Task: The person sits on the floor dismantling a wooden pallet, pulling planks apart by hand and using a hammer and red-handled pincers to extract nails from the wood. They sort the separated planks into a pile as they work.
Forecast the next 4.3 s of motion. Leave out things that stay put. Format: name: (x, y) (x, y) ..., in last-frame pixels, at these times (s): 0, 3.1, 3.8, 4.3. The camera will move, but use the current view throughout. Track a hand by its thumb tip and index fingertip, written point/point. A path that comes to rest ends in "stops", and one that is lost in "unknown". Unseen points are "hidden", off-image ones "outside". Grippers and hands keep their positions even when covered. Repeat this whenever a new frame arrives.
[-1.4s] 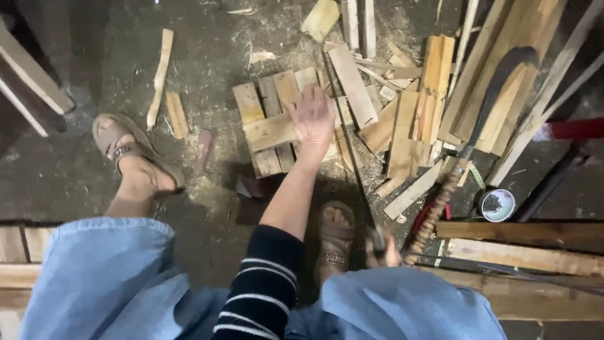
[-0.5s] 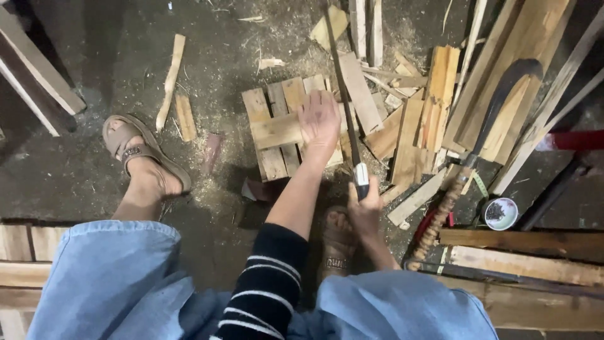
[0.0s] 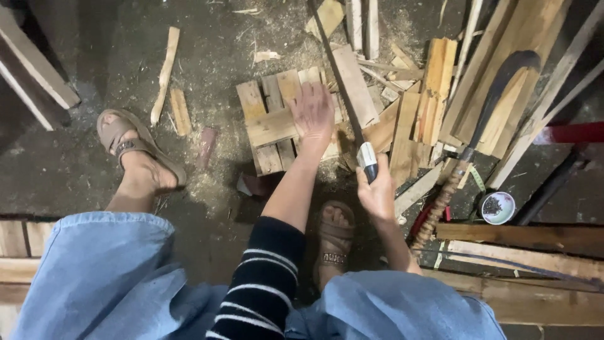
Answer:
hand saw with black and white handle: (351, 113) (346, 130) (350, 128) (352, 133)
right hand: (356, 171)/(365, 161) (346, 179)/(356, 170) (354, 184)/(362, 178) (354, 190)/(363, 181)

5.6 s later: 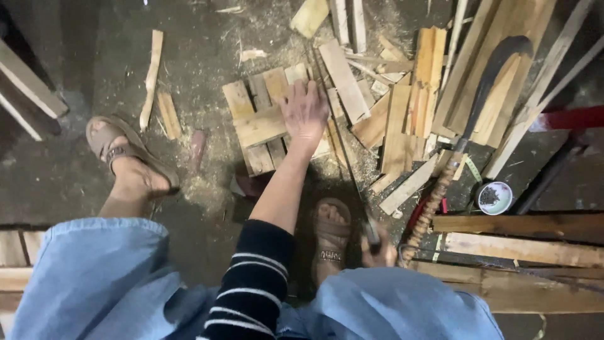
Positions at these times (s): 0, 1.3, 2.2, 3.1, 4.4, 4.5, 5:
hand saw with black and white handle: (356, 184) (357, 171) (461, 70) stops
short pale sawn plank: (268, 125) (269, 128) (309, 118) (305, 125) (312, 125) stops
smooth pinkish-white plank: (344, 80) (344, 80) (344, 80) (344, 80) (344, 80) (344, 80) (359, 122)
left hand: (319, 88)/(315, 97) (316, 86)/(313, 93) (304, 146)/(287, 114) (302, 143)/(284, 130) (299, 128)/(281, 120) stops
right hand: (374, 224)/(374, 215) (361, 208)/(370, 200) (384, 115)/(398, 93) (290, 171)/(305, 132) (332, 144)/(341, 129) (365, 135)/(384, 113) (378, 133)/(378, 137)

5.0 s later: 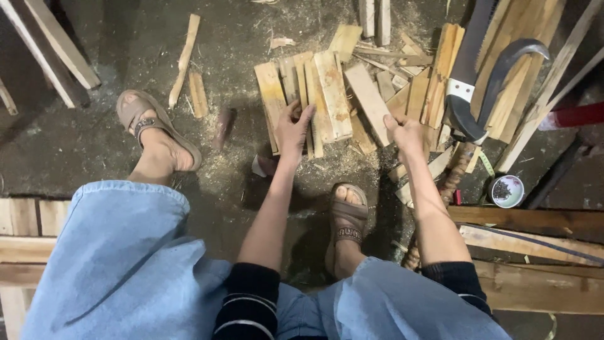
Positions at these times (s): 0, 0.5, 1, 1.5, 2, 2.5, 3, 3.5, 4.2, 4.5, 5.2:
narrow wooden slat: (304, 99) (302, 102) (301, 95) (303, 96) (302, 109) (301, 98) (304, 94) (303, 94) (302, 97) (292, 98) (287, 101)
long yellowish plank: (442, 76) (442, 76) (443, 80) (423, 75) (319, 81) (376, 59) (450, 64) (450, 69) stops
wide tan board: (417, 99) (417, 99) (417, 99) (417, 99) (417, 99) (417, 99) (417, 99) (488, 77) (327, 107) (309, 114) (305, 107)
left hand: (316, 104)/(298, 102) (313, 106)/(298, 103) (312, 104)/(299, 103) (314, 104)/(300, 105) (314, 107)/(298, 99) (323, 110)/(299, 101) (325, 111)/(301, 103) (325, 110)/(300, 102) (321, 113)/(300, 103) (311, 116)/(300, 102) (295, 116)/(278, 97)
right hand: (387, 118)/(387, 123) (408, 120)/(433, 108) (446, 124)/(445, 118) (422, 128)/(422, 126) (372, 86)/(370, 81) (420, 86)/(414, 89) (440, 108)/(461, 113) (475, 114)/(486, 114) (355, 122)/(359, 127) (342, 119)/(345, 127) (348, 109)/(346, 113)

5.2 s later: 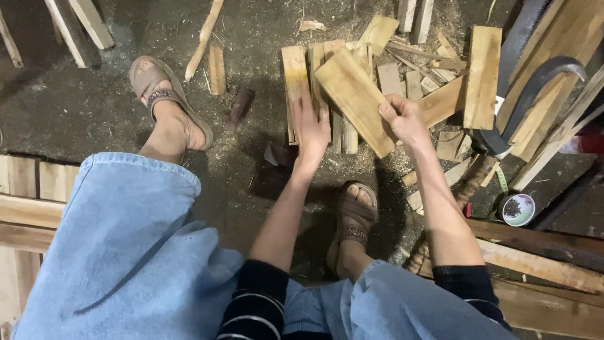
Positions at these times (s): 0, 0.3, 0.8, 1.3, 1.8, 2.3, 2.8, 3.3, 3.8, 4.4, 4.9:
short pale sawn plank: (349, 127) (349, 127) (349, 127) (349, 127) (349, 127) (349, 127) (349, 127) (349, 127) (349, 127) (401, 110) (402, 112)
narrow wooden slat: (316, 90) (314, 107) (322, 103) (330, 100) (341, 95) (332, 91) (333, 127) (380, 160) stops
wide tan board: (357, 102) (346, 94) (357, 94) (362, 97) (367, 94) (412, 94) (434, 118) (384, 124) (384, 129) (352, 120) (355, 90)
left hand: (322, 107)/(307, 85) (324, 109)/(299, 84) (315, 112)/(297, 89) (306, 117)/(298, 80) (321, 121)/(310, 74) (317, 126)/(303, 84) (307, 112)/(288, 83) (375, 117)/(336, 97) (381, 106)/(340, 72) (349, 104)/(341, 71) (354, 76)/(384, 51)
right hand: (379, 107)/(376, 110) (372, 98)/(366, 87) (369, 87)/(360, 74) (367, 87)/(358, 71) (369, 87)/(371, 77) (401, 109)/(405, 111) (398, 133)/(402, 133) (379, 131)/(381, 123) (389, 132)/(381, 138) (366, 143)/(379, 122) (377, 152)/(385, 120)

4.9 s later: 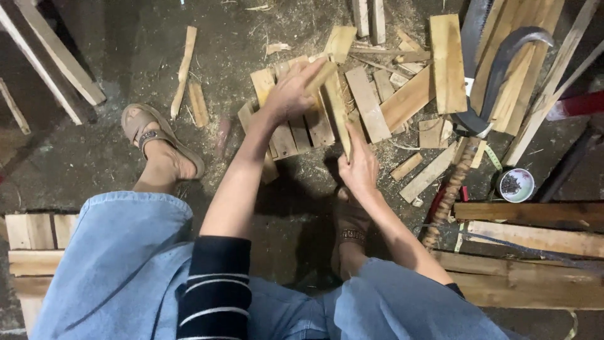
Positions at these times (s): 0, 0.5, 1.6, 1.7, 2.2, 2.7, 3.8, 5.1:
short pale sawn plank: (337, 111) (342, 109) (337, 110) (338, 112) (337, 113) (337, 111) (343, 124) (343, 124)
wide tan board: (293, 99) (287, 96) (279, 104) (280, 103) (279, 105) (279, 106) (285, 108) (287, 110)
small nail: hidden hidden hidden hidden hidden hidden (517, 179) (542, 156)
left hand: (310, 87)/(332, 59) (329, 106)/(329, 62) (318, 80)/(323, 73) (318, 80)/(322, 73) (318, 81)/(322, 73) (318, 81)/(321, 74) (307, 79)/(310, 68) (307, 83)/(309, 72)
right hand: (351, 153)/(349, 122) (346, 159)/(350, 122) (338, 159)/(340, 125) (338, 159)/(340, 125) (337, 160)/(340, 126) (337, 156)/(340, 124) (514, 185)/(519, 182) (537, 157)/(540, 155)

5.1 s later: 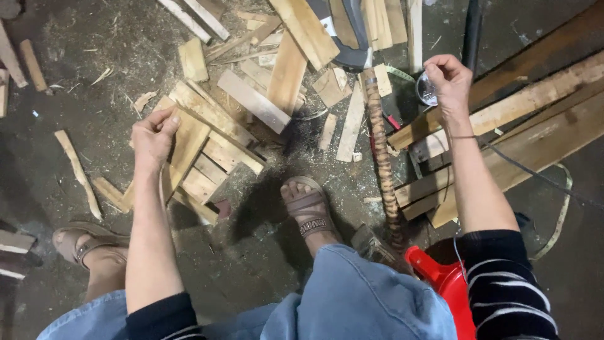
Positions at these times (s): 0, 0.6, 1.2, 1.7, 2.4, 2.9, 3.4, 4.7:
small nail: (428, 64) (255, 99) (190, 110) (185, 114) (187, 111) (183, 108) (188, 106) (189, 112)
black-handled hammer: (471, 40) (471, 40) (471, 40) (471, 40) (471, 40) (471, 40) (471, 40) (489, 19)
left hand: (176, 121)/(173, 109) (193, 110)/(193, 102) (196, 113)/(196, 103) (181, 116)/(187, 110) (191, 116)/(192, 113) (190, 111)/(190, 112) (198, 110)/(196, 108) (190, 116)/(186, 118)
right hand: (423, 68)/(426, 63) (258, 97)/(259, 91) (196, 110)/(191, 107) (190, 116)/(180, 116) (191, 112)/(182, 113) (187, 109)/(181, 111) (182, 107)/(181, 112) (482, 61)/(492, 55)

